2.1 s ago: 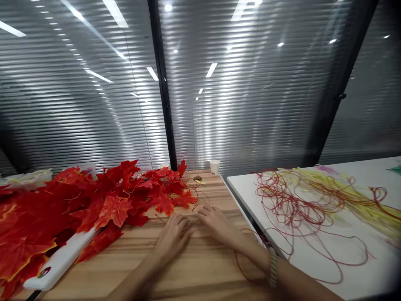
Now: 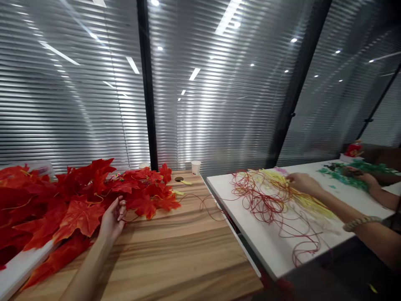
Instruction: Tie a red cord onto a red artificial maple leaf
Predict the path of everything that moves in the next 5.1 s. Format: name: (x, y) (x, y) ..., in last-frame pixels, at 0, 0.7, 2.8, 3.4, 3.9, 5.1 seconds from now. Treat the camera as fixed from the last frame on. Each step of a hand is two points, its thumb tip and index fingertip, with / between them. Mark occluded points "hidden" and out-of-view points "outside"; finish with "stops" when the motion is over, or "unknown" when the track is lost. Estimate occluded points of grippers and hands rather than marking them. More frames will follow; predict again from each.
red cord: (210, 207) (195, 213) (193, 208) (219, 207) (198, 218) (170, 237)
left hand: (120, 201)/(123, 197) (137, 208)/(135, 214) (151, 210)/(151, 215) (221, 174)/(217, 169) (171, 161)/(169, 170) (159, 199)/(153, 185)

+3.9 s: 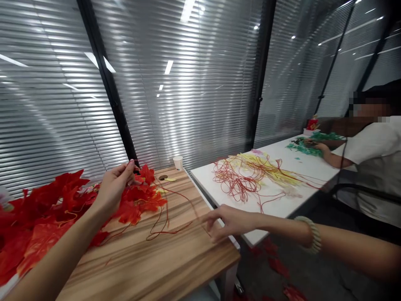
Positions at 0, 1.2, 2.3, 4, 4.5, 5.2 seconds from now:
red cord: (172, 213) (142, 239) (172, 236) (136, 254) stops
left hand: (137, 164)/(137, 173) (135, 204)/(128, 190) (178, 205)/(180, 217) (108, 193)/(109, 199) (103, 193)/(109, 199) (114, 213)/(119, 222)
right hand: (213, 243)/(201, 225) (224, 180)/(216, 167) (242, 205)/(239, 212) (270, 146)/(271, 144) (213, 180)/(209, 178) (165, 223)/(160, 210)

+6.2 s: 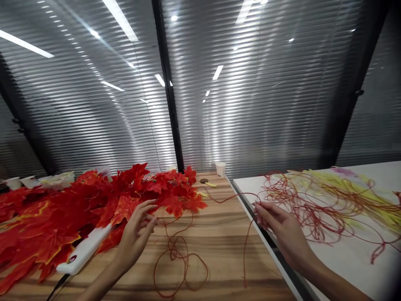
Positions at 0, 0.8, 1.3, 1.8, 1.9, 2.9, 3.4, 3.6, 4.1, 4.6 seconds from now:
red cord: (182, 247) (192, 250) (201, 247) (198, 247) (197, 249) (211, 260) (206, 256) (202, 250) (187, 249) (189, 230)
right hand: (256, 208)/(253, 206) (254, 222)/(251, 220) (245, 219)/(241, 219) (238, 212)/(233, 211) (238, 214)/(233, 212) (242, 202)/(238, 200) (227, 202)/(224, 199) (225, 205)/(222, 203) (206, 204)/(204, 206) (204, 215)/(201, 217)

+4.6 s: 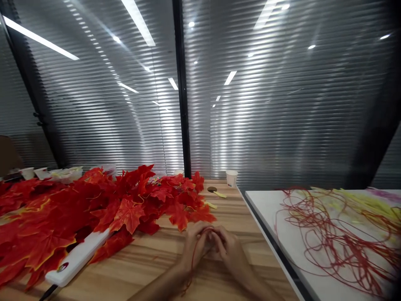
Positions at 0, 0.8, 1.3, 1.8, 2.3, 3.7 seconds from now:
red cord: (195, 251) (190, 260) (190, 258) (189, 266) (187, 271) (185, 270)
red artificial maple leaf: (179, 217) (189, 215) (185, 221) (196, 237) (197, 241) (198, 242)
left hand: (212, 229)/(215, 231) (188, 212)/(192, 204) (185, 206)/(185, 203) (194, 218)/(198, 217) (196, 219)/(197, 217) (200, 220)/(198, 217)
right hand: (214, 234)/(210, 235) (196, 219)/(194, 222) (198, 223)/(194, 224) (201, 224)/(197, 223) stops

